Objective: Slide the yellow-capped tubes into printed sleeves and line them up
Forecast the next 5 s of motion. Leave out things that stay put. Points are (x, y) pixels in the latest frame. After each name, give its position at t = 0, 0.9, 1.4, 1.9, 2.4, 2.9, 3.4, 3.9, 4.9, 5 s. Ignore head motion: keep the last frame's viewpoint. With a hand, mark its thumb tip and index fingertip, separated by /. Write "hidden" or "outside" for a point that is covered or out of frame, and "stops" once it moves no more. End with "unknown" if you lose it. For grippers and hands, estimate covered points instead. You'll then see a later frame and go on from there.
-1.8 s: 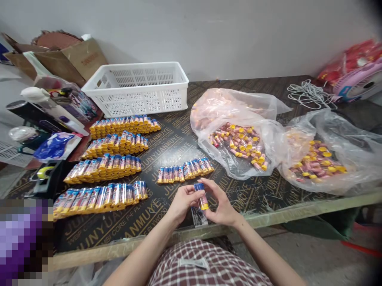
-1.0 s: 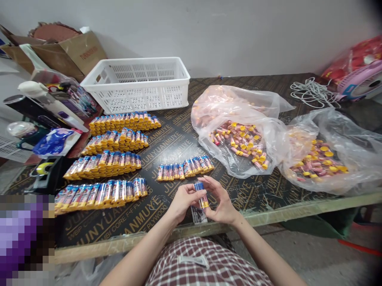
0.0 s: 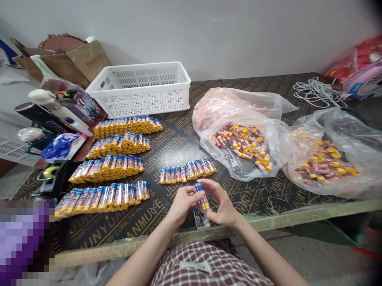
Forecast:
yellow-capped tube in printed sleeve: (202, 198) (187, 181) hidden hidden hidden hidden hidden hidden hidden hidden
yellow-capped tube: hidden hidden hidden hidden hidden hidden (285, 177) (229, 180) (198, 184) (197, 185)
blue-topped printed sleeve: hidden hidden hidden hidden (207, 206) (208, 205) (201, 194) (193, 180) (186, 179) (187, 179)
left hand: (206, 193)/(204, 195) (194, 177)/(191, 179) (192, 176)/(187, 177) (201, 203)/(198, 209) (201, 204)/(195, 205) (204, 206)/(195, 207) unknown
right hand: (208, 209)/(203, 181) (210, 194)/(218, 166) (250, 166)/(253, 158) unknown

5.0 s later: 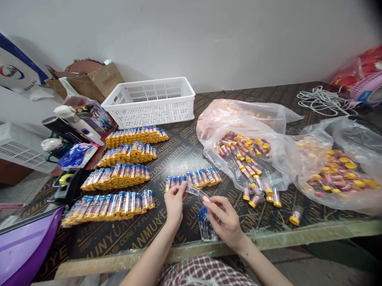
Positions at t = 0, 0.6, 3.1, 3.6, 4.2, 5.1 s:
yellow-capped tube: (202, 195) (206, 210) hidden hidden hidden hidden
blue-topped printed sleeve: (192, 189) (205, 206) hidden hidden hidden hidden
yellow-capped tube: (247, 192) (247, 192) (247, 192) (247, 192) (238, 196) (208, 207)
blue-topped printed sleeve: hidden hidden hidden hidden (200, 210) (190, 194)
left hand: (187, 183)/(187, 190) (206, 199)/(208, 202) (201, 214)/(200, 219) (203, 215)/(197, 216) (201, 207)/(199, 208) (186, 189)/(185, 194)
right hand: (212, 210)/(203, 202) (213, 218)/(208, 190) (264, 200)/(253, 194) (247, 195)/(246, 183) (232, 198)/(234, 197) (208, 209)/(208, 191)

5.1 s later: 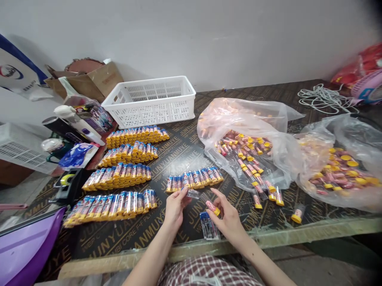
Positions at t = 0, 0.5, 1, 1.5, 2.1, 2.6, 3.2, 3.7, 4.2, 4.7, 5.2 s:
yellow-capped tube: (211, 206) (203, 202) (206, 211) (208, 213) (207, 214) (207, 212) (206, 210) (179, 182) hidden hidden hidden
blue-topped printed sleeve: (192, 193) (193, 192) (205, 207) (207, 209) (207, 210) (207, 209) (205, 207) (178, 180) hidden hidden hidden
yellow-capped tube: (257, 199) (257, 199) (257, 199) (257, 199) (257, 199) (257, 199) (257, 199) (258, 199) (259, 199) (241, 192) (220, 197)
blue-topped printed sleeve: hidden hidden hidden hidden hidden hidden hidden hidden (208, 223) (205, 203) (207, 206)
left hand: (189, 188)/(187, 193) (197, 191)/(192, 186) (207, 202)/(208, 202) (211, 206)/(211, 206) (210, 206)/(209, 207) (210, 205)/(209, 206) (210, 206)/(208, 208) (184, 176)/(180, 176) (204, 214)/(204, 219) (202, 199)/(194, 200) (203, 201)/(203, 207)
right hand: (211, 208)/(211, 190) (207, 211)/(210, 199) (212, 218)/(209, 192) (213, 222)/(212, 192) (213, 223)/(212, 192) (213, 222)/(213, 191) (210, 220)/(212, 190) (234, 197)/(233, 184) (255, 201)/(258, 190) (244, 197)/(241, 192) (227, 206)/(223, 198)

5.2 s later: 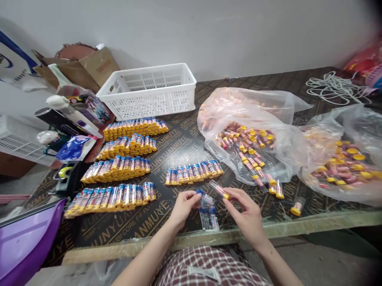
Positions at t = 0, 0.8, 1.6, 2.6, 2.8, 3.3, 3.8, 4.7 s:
yellow-capped tube: (219, 190) (220, 188) (201, 196) (208, 208) (208, 209) (170, 176) hidden hidden
blue-topped printed sleeve: (205, 199) (199, 193) (194, 190) (207, 204) (207, 204) (168, 173) hidden hidden
yellow-capped tube: hidden hidden hidden hidden hidden hidden (260, 179) (218, 187)
blue-topped printed sleeve: hidden hidden hidden hidden hidden hidden (206, 217) (197, 186)
left hand: (202, 194)/(202, 199) (196, 190)/(192, 190) (191, 182)/(191, 185) (211, 202)/(209, 200) (211, 202)/(208, 201) (181, 173)/(172, 173) (207, 211)/(203, 209) (195, 183)/(193, 183)
right hand: (226, 199)/(222, 190) (227, 197)/(223, 190) (213, 209)/(204, 200) (213, 217)/(212, 187) (213, 218)/(212, 188) (216, 202)/(223, 177) (255, 179)/(257, 172) (226, 198)/(221, 191)

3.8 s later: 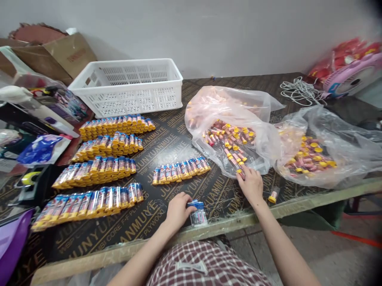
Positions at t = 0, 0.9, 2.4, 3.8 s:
yellow-capped tube: (242, 173) (204, 183) (197, 206) (157, 176)
blue-topped printed sleeve: (195, 213) (185, 183) (196, 202) (156, 173)
left hand: (195, 207)/(191, 205) (183, 181)/(180, 181) (198, 201)/(196, 200) (158, 169)/(154, 174)
right hand: (238, 173)/(239, 166) (212, 193)/(208, 186) (203, 216)/(196, 187) (206, 191)/(209, 169)

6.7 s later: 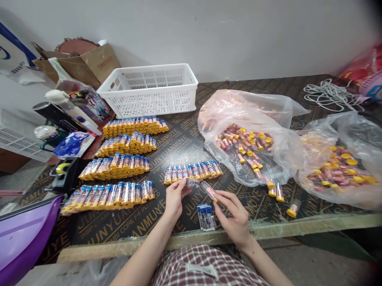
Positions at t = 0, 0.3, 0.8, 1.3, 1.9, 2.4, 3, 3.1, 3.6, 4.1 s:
yellow-capped tube: (209, 191) (203, 194) (206, 201) (210, 211) (208, 175) (216, 165) hidden hidden hidden hidden
blue-topped printed sleeve: (192, 184) (194, 187) (203, 194) (208, 206) (207, 170) (215, 161) hidden hidden hidden hidden
yellow-capped tube: hidden hidden hidden hidden hidden hidden (252, 161) (253, 161) (224, 188) (218, 188)
blue-topped printed sleeve: hidden hidden hidden hidden hidden hidden (209, 214) (209, 214) (208, 214) (200, 188)
left hand: (187, 179)/(188, 182) (188, 180)/(189, 184) (204, 190)/(203, 191) (211, 200)/(210, 201) (213, 170)/(208, 170) (219, 159)/(213, 155) (202, 207)/(201, 210) (202, 207)/(201, 209) (200, 206)/(201, 209) (203, 192)/(196, 184)
right hand: (219, 204)/(213, 193) (215, 209)/(207, 199) (215, 207)/(213, 188) (215, 220)/(211, 190) (220, 194)/(227, 172) (223, 175)/(223, 164) (250, 165)/(250, 163) (253, 164)/(253, 160) (225, 189)/(223, 186) (226, 196)/(223, 190)

